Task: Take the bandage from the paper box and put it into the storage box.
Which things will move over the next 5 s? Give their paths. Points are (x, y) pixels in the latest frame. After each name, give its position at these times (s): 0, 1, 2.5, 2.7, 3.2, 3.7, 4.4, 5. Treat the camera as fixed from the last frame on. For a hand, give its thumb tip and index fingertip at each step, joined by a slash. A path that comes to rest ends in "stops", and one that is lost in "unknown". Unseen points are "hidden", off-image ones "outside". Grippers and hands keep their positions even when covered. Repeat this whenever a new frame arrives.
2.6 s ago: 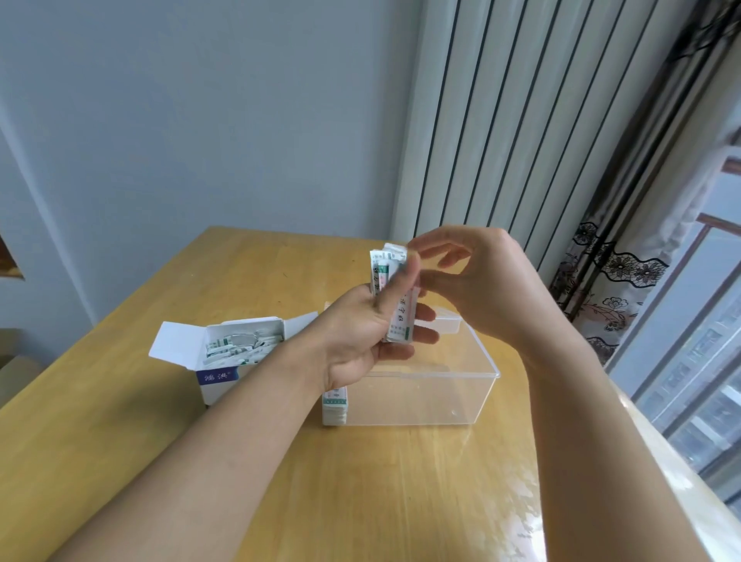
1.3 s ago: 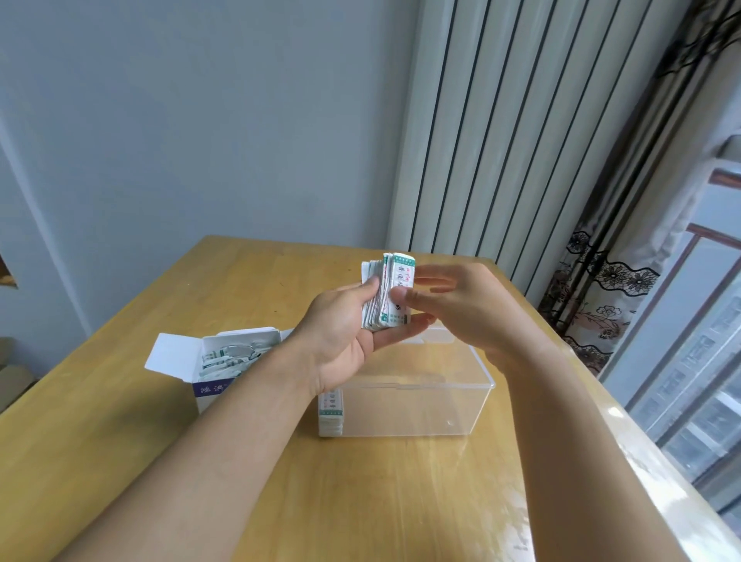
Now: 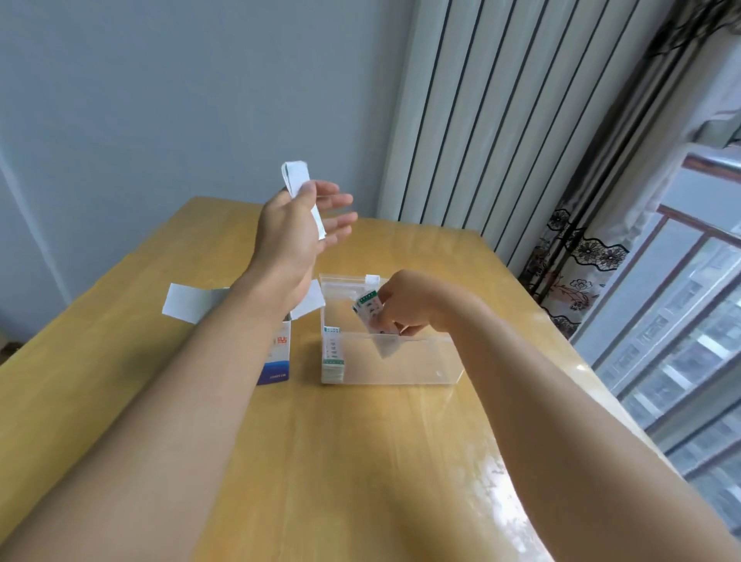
stack of green-and-white wrapped bandages: (376, 321) (355, 357) (354, 364) stops
thin stack of wrapped bandages: (303, 199) (313, 204) (374, 253) (386, 259) (384, 258) (361, 249) (347, 256) (369, 283)
left hand: (305, 192)/(335, 198) (315, 195)/(346, 201) (401, 260)/(414, 266) (387, 245)/(410, 256) (374, 233)/(398, 257) (348, 218)/(366, 229) (328, 204)/(350, 196) (278, 164)/(309, 168)
right hand: (383, 325)/(379, 319) (373, 340)/(374, 340) (378, 233)/(386, 239) (394, 235)/(400, 245) (394, 244)/(398, 232) (378, 272)/(376, 258) (343, 271)/(354, 267) (378, 292)/(377, 287)

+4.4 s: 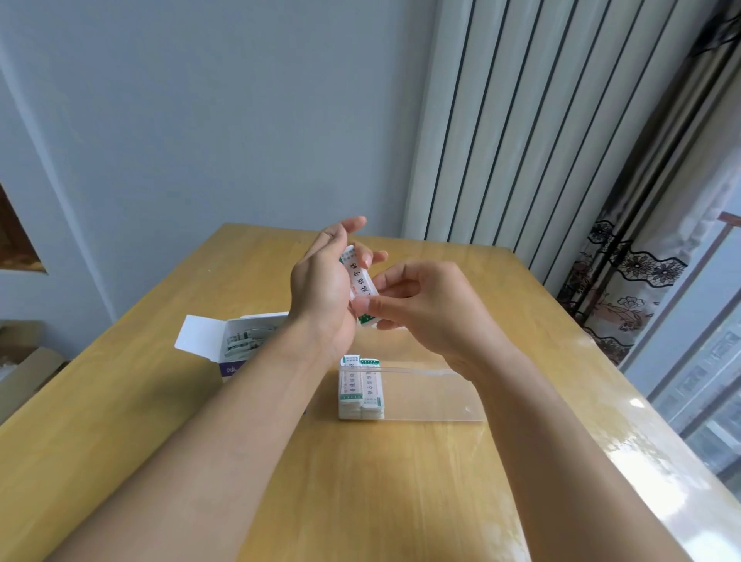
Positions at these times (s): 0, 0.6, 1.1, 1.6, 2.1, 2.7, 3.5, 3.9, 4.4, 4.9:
thin stack of wrapped bandages: (360, 285) (387, 312) (379, 376) (373, 383) stops
left hand: (341, 231)/(364, 222) (289, 193)/(322, 195) (295, 200)/(325, 207) (350, 246)/(364, 255) (353, 245)/(365, 257) (355, 248)/(367, 260) (268, 407)/(256, 301) (264, 394)/(233, 272) (263, 387)/(234, 274) (261, 382)/(223, 264)
right hand: (356, 301)/(369, 296) (396, 321)/(395, 314) (395, 375)/(394, 367) (376, 388)/(394, 387) (384, 367)/(393, 371) (386, 364)/(390, 374) (275, 338)/(260, 321) (256, 334)/(267, 319) (267, 309)/(256, 314) (240, 322)/(246, 325)

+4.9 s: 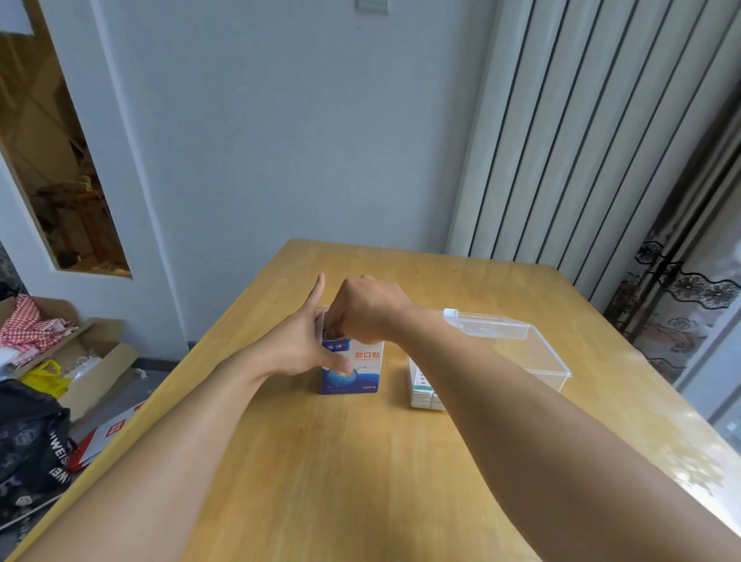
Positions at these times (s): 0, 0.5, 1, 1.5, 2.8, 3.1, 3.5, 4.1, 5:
thick stack of wrapped bandages: hidden hidden (349, 312) (349, 295) (482, 302) (470, 299) (480, 292) (481, 282) (468, 281)
small bunch of wrapped bandages: hidden hidden hidden hidden hidden hidden (460, 281) (445, 278) (430, 275)
left hand: (349, 370)/(317, 273) (351, 371)/(320, 271) (368, 338)/(359, 307) (359, 304)/(363, 302) (497, 310)/(516, 305) (507, 307)/(503, 304) (485, 279)/(511, 283) (465, 273)/(484, 272) (460, 270)/(476, 270)
right hand: (333, 320)/(335, 323) (344, 319)/(344, 310) (351, 294)/(347, 288) (357, 293)/(348, 279) (466, 270)/(460, 258) (472, 266)/(468, 254) (484, 274)/(486, 256) (481, 269)/(483, 273) (471, 273)/(470, 272)

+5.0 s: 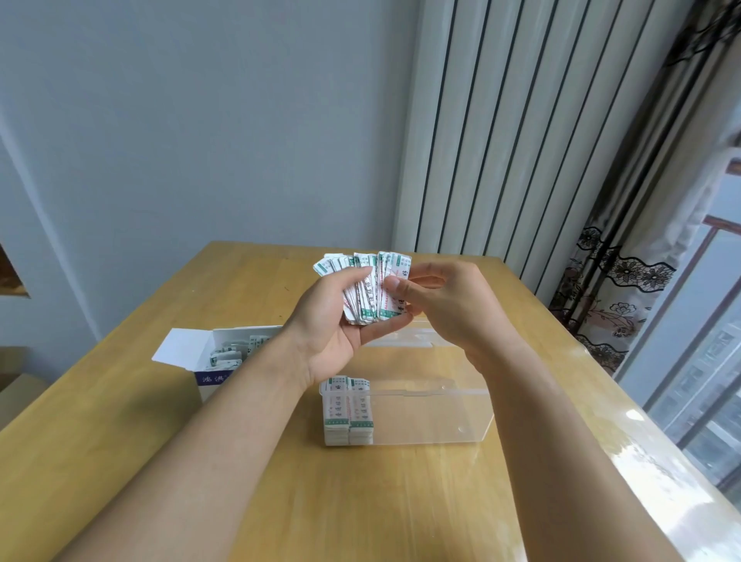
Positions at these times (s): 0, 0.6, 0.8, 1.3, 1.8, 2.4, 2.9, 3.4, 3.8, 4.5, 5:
thick stack of wrapped bandages: (386, 286) (392, 285) (393, 284) (392, 291) (396, 279) (404, 316) (410, 371) (404, 397) (394, 410) (387, 413) (383, 415)
small bunch of wrapped bandages: (338, 282) (341, 280) (340, 278) (347, 281) (318, 270) (283, 272) (322, 304) (330, 319) (338, 319) (338, 317) (345, 312)
left hand: (373, 273)/(394, 272) (369, 270)/(387, 266) (379, 272)/(388, 266) (376, 286)/(389, 274) (334, 264)/(339, 266) (297, 282)/(302, 277) (328, 328)/(332, 315) (334, 332)/(327, 319) (341, 332)/(337, 318) (342, 334)/(337, 317) (347, 327)/(342, 312)
right hand: (387, 276)/(389, 274) (394, 271)/(389, 271) (393, 273)/(386, 274) (387, 282)/(380, 286) (393, 268)/(393, 274) (391, 306)/(397, 300) (394, 368)/(416, 352) (399, 380)/(407, 369) (413, 384)/(418, 401) unknown

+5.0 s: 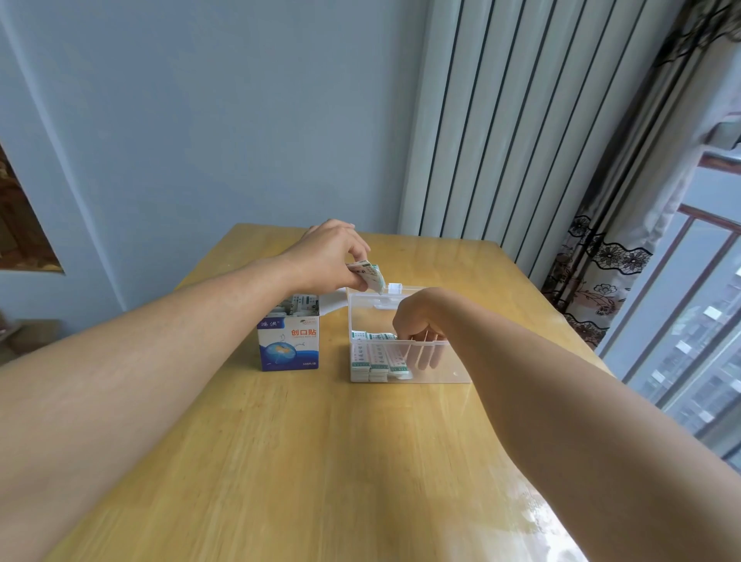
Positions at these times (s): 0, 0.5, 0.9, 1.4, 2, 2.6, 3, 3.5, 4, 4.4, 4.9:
small bunch of wrapped bandages: (368, 276) (367, 277) (367, 276) (365, 276) (368, 275) (370, 275) (380, 264) (390, 264) (385, 258) (367, 253) (378, 258)
left hand: (369, 288)/(366, 276) (368, 288)/(364, 276) (366, 287)/(362, 276) (366, 288)/(363, 278) (368, 288)/(365, 279) (370, 286)/(368, 278) (394, 284)/(381, 224) (409, 270)/(407, 277) (385, 254)/(399, 263) (375, 252)/(381, 253) (383, 260)/(396, 262)
right hand: (412, 340)/(412, 360) (408, 346)/(409, 360) (409, 338)/(411, 345) (401, 343)/(405, 351) (401, 347)/(404, 357) (406, 335)/(411, 343) (400, 264)/(395, 251) (397, 248)/(400, 242) (410, 261)/(413, 251) (415, 245)/(419, 237) (377, 270)/(376, 269)

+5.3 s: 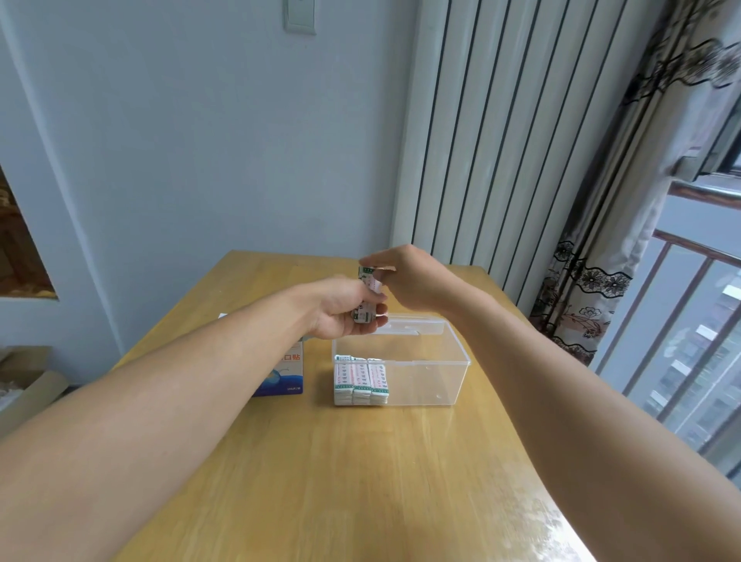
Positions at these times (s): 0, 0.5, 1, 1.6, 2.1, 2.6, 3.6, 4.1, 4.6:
small bunch of wrapped bandages: (367, 294) (371, 301) (369, 293) (379, 281) (391, 301) (411, 368) (408, 389) (411, 386) (399, 385)
left hand: (386, 303)/(387, 301) (367, 299)/(382, 308) (354, 289)/(369, 296) (363, 277)/(368, 277) (376, 284)/(377, 282) (391, 336)/(377, 308) (363, 382)/(373, 306) stops
right hand: (387, 271)/(364, 261) (394, 294)/(380, 286) (385, 285)/(371, 282) (387, 300)/(383, 280) (396, 295)/(385, 289) (415, 349)/(421, 354) (397, 367)/(405, 360) (404, 363)/(406, 363) (412, 362)/(415, 378)

